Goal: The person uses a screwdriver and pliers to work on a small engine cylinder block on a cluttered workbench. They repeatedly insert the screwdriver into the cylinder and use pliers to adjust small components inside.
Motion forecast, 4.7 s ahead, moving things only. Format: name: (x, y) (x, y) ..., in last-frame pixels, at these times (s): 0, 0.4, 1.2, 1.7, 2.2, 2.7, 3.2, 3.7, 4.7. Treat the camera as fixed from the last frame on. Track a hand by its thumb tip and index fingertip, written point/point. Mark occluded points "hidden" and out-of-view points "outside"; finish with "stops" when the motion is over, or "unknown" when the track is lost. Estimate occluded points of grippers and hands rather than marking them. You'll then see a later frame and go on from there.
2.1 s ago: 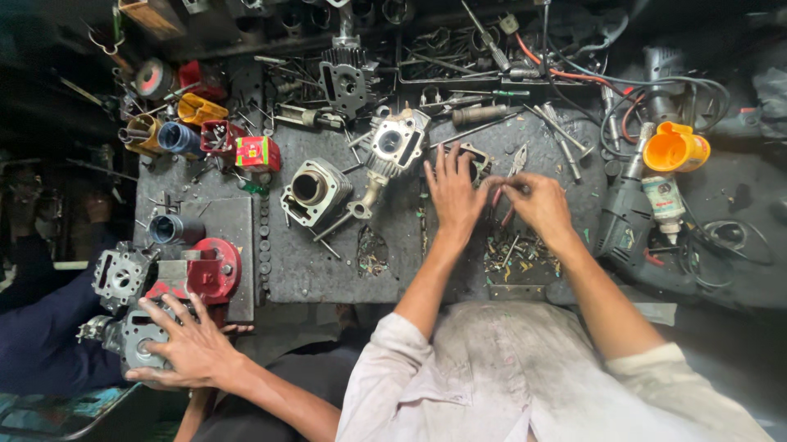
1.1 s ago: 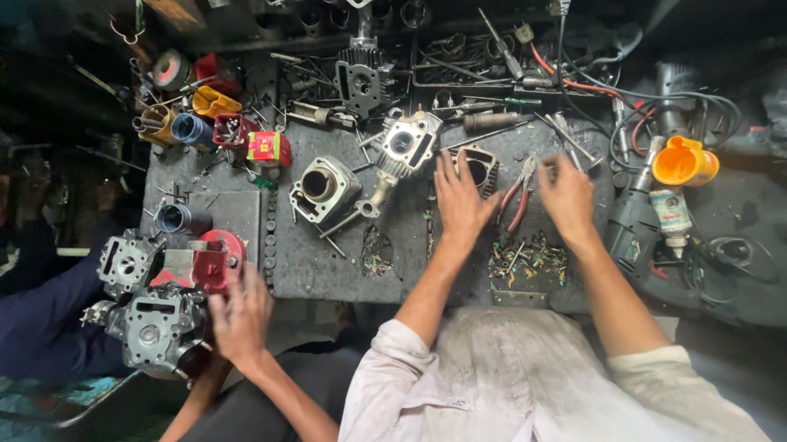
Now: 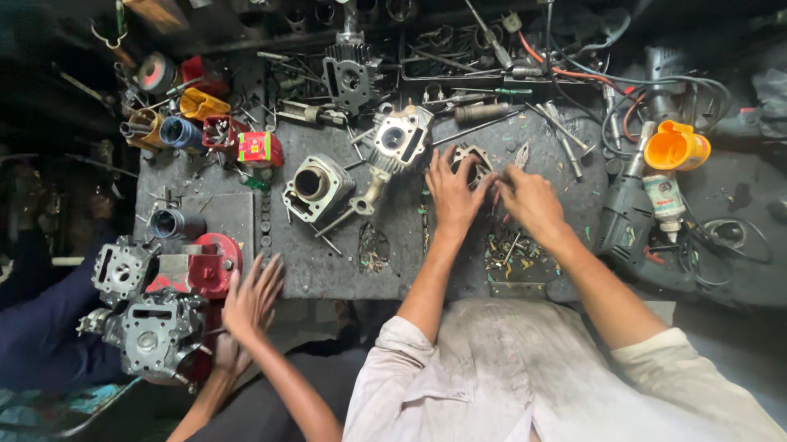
thin metal screwdriver: (499, 179) (517, 192) (499, 194) (503, 186) (504, 190) (500, 193) (500, 183) (501, 186) (500, 195)
left hand: (496, 176)/(475, 159) (479, 204)/(468, 150) (499, 196)/(474, 154) (501, 188)/(473, 157) (501, 193)/(474, 156) (498, 195)/(481, 150) (496, 185)/(473, 159) (497, 186)/(474, 159) (495, 194)/(479, 162)
right hand: (501, 188)/(505, 184) (519, 202)/(520, 190) (502, 200)/(509, 197) (505, 194)/(508, 188) (510, 195)/(514, 190) (499, 199)/(505, 193) (498, 189)/(501, 185) (503, 193)/(505, 189) (498, 196)/(499, 194)

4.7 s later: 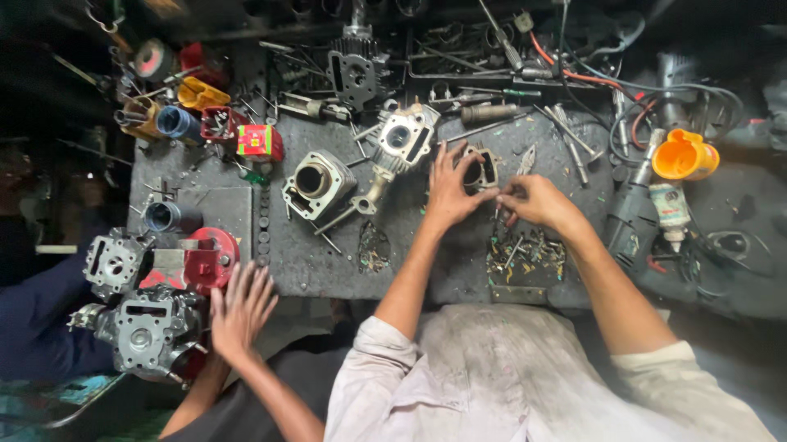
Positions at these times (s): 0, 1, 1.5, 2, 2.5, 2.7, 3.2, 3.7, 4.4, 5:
thin metal screwdriver: (503, 193) (506, 190) (538, 200) (500, 182) (505, 158) (504, 158) (503, 153) (503, 159) (493, 176) (492, 173)
left hand: (498, 192)/(482, 159) (501, 190)/(478, 156) (451, 207)/(461, 178) (480, 206)/(448, 158) (477, 195)/(459, 159) (478, 195)/(459, 157) (480, 195)/(461, 160) (477, 198)/(461, 158) stops
right hand: (500, 193)/(501, 192) (506, 189)/(508, 185) (544, 205)/(544, 201) (500, 187)/(502, 180) (502, 167)/(508, 157) (500, 169)/(507, 159) (504, 164)/(514, 154) (505, 164)/(514, 156) (502, 176)/(506, 166) (499, 176)/(507, 166)

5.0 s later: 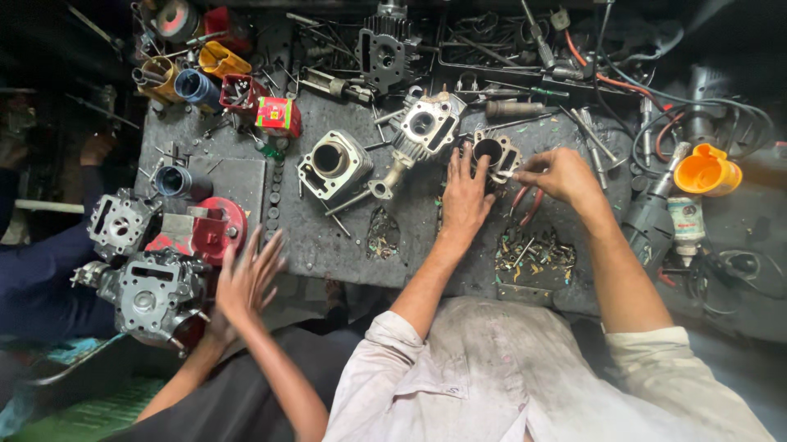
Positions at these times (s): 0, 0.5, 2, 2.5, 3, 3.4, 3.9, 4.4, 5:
small dark finned engine cylinder block: (492, 155) (490, 155) (490, 155) (487, 159) (498, 165) (491, 164) stops
thin metal screwdriver: (512, 174) (525, 169) (528, 156) (551, 167) (552, 205) (516, 198) (521, 198) (525, 194) (523, 189)
left hand: (492, 199)/(485, 155) (492, 198)/(484, 157) (495, 198)/(484, 156) (506, 189)/(476, 162) (470, 196)/(484, 168) (509, 204)/(493, 162) (519, 196)/(496, 164) (526, 191)/(487, 139) (525, 186)/(492, 135)
right hand: (519, 177)/(527, 169) (529, 182)/(537, 174) (533, 171)/(541, 163) (551, 173)/(557, 169) (550, 206)/(554, 197) (515, 204)/(520, 196) (521, 195)/(533, 190) (525, 199)/(540, 196) (526, 188)/(536, 188)

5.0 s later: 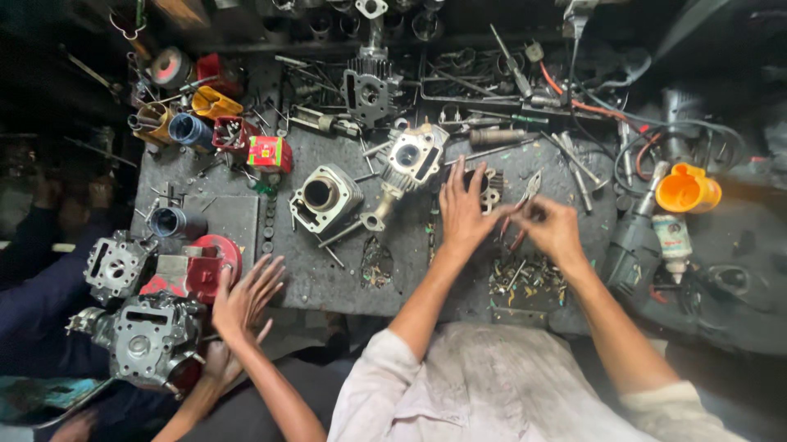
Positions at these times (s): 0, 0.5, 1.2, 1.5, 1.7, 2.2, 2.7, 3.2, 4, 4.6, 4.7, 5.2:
small dark finned engine cylinder block: (477, 190) (481, 198) (478, 183) (480, 190) (479, 190) (482, 209) (481, 205) (481, 205) (478, 200) (479, 210) stops
thin metal screwdriver: (514, 209) (520, 220) (517, 199) (519, 214) (509, 230) (503, 239) (505, 230) (510, 217) (512, 212) (522, 190) (519, 214) (506, 228)
left hand: (515, 207)/(479, 159) (514, 214)/(487, 170) (516, 199)/(483, 163) (508, 213)/(486, 168) (479, 221)/(480, 184) (501, 245)/(477, 197) (505, 229)/(484, 186) (509, 215)/(486, 191) (509, 211)/(482, 189) (484, 239)/(481, 212) (460, 237)/(477, 209) (507, 219)/(481, 177)
right hand: (516, 209)/(527, 208) (516, 212)/(531, 208) (517, 205)/(531, 195) (520, 218)/(527, 205) (524, 238)/(525, 227) (509, 241)/(513, 235) (505, 235)/(514, 230) (511, 225)/(516, 218) (513, 222)/(515, 216) (523, 199)/(530, 198) (516, 212)/(524, 208) (505, 236)/(510, 228)

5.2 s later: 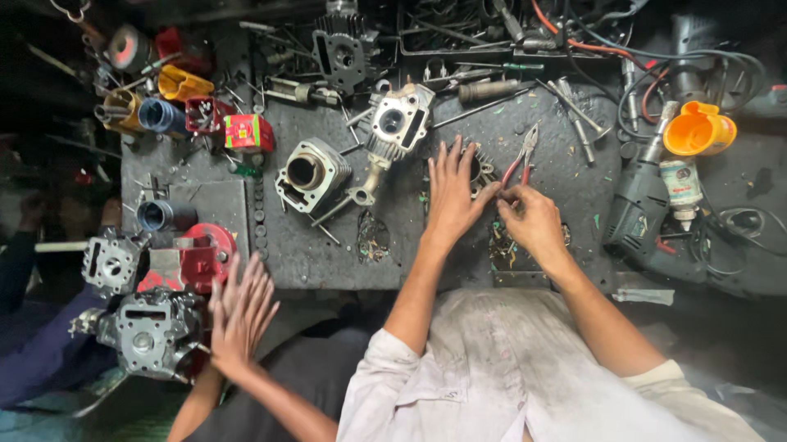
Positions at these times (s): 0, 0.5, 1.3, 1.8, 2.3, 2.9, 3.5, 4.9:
small dark finned engine cylinder block: (467, 176) (465, 169) (467, 171) (467, 169) (469, 176) (467, 156) (461, 159) (468, 161)
thin metal screwdriver: (500, 194) (498, 188) (508, 181) (509, 178) (513, 175) (493, 185) (492, 179) (501, 187)
left hand: (500, 186)/(470, 143) (504, 183)/(475, 151) (504, 178)/(478, 155) (503, 184)/(478, 162) (507, 178)/(475, 146) (477, 210)/(467, 156) (493, 182)/(462, 162) (501, 188)/(475, 137)
right hand: (499, 203)/(505, 194) (501, 195)/(503, 191) (511, 195)/(511, 195) (514, 194)/(512, 190) (518, 182)/(518, 172) (508, 197)/(507, 186) (507, 187)/(504, 179) (501, 195)/(507, 186)

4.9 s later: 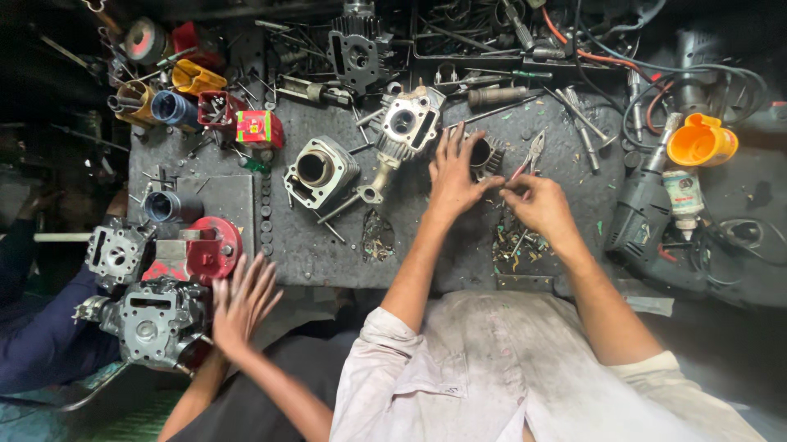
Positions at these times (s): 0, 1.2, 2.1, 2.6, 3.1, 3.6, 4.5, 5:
small dark finned engine cylinder block: (475, 157) (471, 154) (470, 151) (466, 150) (477, 152) (473, 157) (465, 152) (464, 144)
thin metal screwdriver: (505, 184) (511, 162) (509, 153) (509, 153) (519, 172) (510, 166) (509, 152) (506, 147)
left hand: (506, 184)/(482, 134) (510, 160)/(478, 136) (509, 149)/(479, 136) (509, 152)/(478, 136) (519, 168)/(489, 133) (507, 163)/(482, 135) (502, 152)/(482, 136) (503, 150)/(479, 139)
right hand: (505, 193)/(511, 184) (515, 178)/(518, 169) (520, 162)/(520, 155) (520, 165)/(519, 160) (515, 179)/(516, 170) (511, 169)/(520, 162) (508, 164)/(514, 159) (507, 162)/(513, 157)

